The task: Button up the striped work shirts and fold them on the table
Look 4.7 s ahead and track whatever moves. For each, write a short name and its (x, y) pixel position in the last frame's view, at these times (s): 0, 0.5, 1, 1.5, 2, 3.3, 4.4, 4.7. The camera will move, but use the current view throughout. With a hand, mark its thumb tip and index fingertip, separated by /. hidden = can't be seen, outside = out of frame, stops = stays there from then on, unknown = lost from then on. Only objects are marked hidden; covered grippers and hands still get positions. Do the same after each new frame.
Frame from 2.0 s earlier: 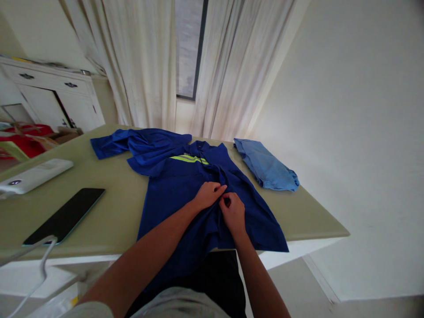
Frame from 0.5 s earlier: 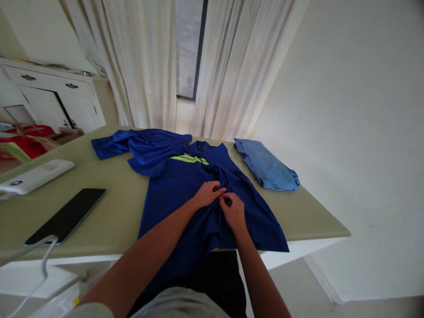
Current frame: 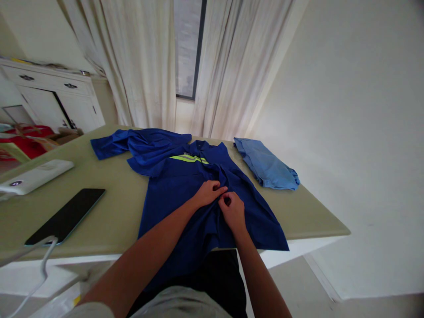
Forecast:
dark blue work shirt with yellow stripes: (209, 199) (209, 199) (209, 199) (209, 199) (211, 198) (201, 199) stops
left hand: (228, 188)/(216, 193) (229, 188)/(216, 193) (228, 188)/(217, 194) (226, 187)/(218, 197) (206, 201)/(209, 191) (202, 178)/(203, 177) stops
right hand: (222, 197)/(221, 198) (221, 197)/(221, 199) (221, 198)/(221, 200) (228, 196)/(227, 197) (238, 209)/(239, 198) (207, 174)/(206, 174) (206, 178)/(206, 176) (208, 176)/(205, 177)

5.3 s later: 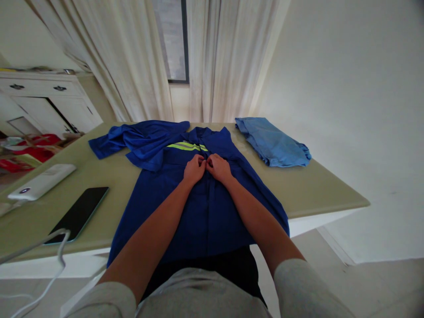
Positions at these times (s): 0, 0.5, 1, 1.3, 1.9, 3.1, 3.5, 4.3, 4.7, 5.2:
left hand: (204, 161)/(204, 159) (204, 162)/(205, 161) (203, 162)/(204, 160) (203, 161)/(203, 158) (203, 161)/(203, 159) (205, 177)/(207, 176) (207, 181)/(207, 180) stops
right hand: (206, 163)/(207, 163) (206, 164)/(207, 163) (206, 164)/(207, 163) (206, 163)/(206, 164) (208, 164)/(207, 163) (207, 179)/(211, 174) (212, 174)/(212, 174) (209, 181)/(208, 176) (211, 177)/(207, 173) (210, 178)/(208, 176)

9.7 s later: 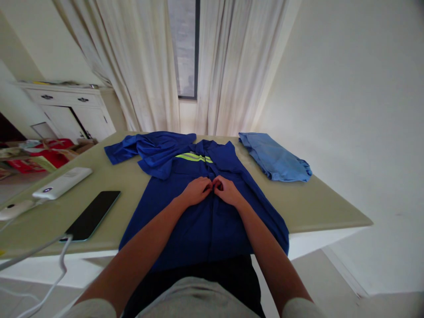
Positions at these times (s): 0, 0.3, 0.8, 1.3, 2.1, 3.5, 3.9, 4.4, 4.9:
left hand: (209, 190)/(211, 190) (209, 190)/(211, 190) (211, 187)/(212, 187) (213, 186)/(213, 186) (211, 186)/(212, 185) (210, 190)/(214, 185) (209, 188)/(212, 187) (212, 188)/(213, 187) (211, 188)/(210, 180)

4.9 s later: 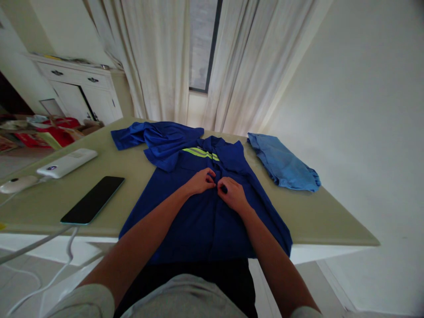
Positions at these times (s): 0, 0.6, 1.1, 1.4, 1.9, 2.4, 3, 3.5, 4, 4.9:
left hand: (215, 186)/(215, 178) (218, 185)/(217, 175) (216, 188)/(221, 176) (218, 188)/(221, 182) (218, 185)/(216, 185) (216, 186)/(215, 187) (217, 212)/(217, 213) (217, 215)/(218, 217) (216, 215)/(220, 218) (219, 212)/(220, 215)
right hand: (220, 189)/(219, 189) (220, 184)/(225, 184) (220, 185)/(223, 184) (219, 184)/(224, 183) (220, 184)/(221, 182) (218, 217)/(219, 211) (223, 214)/(222, 212) stops

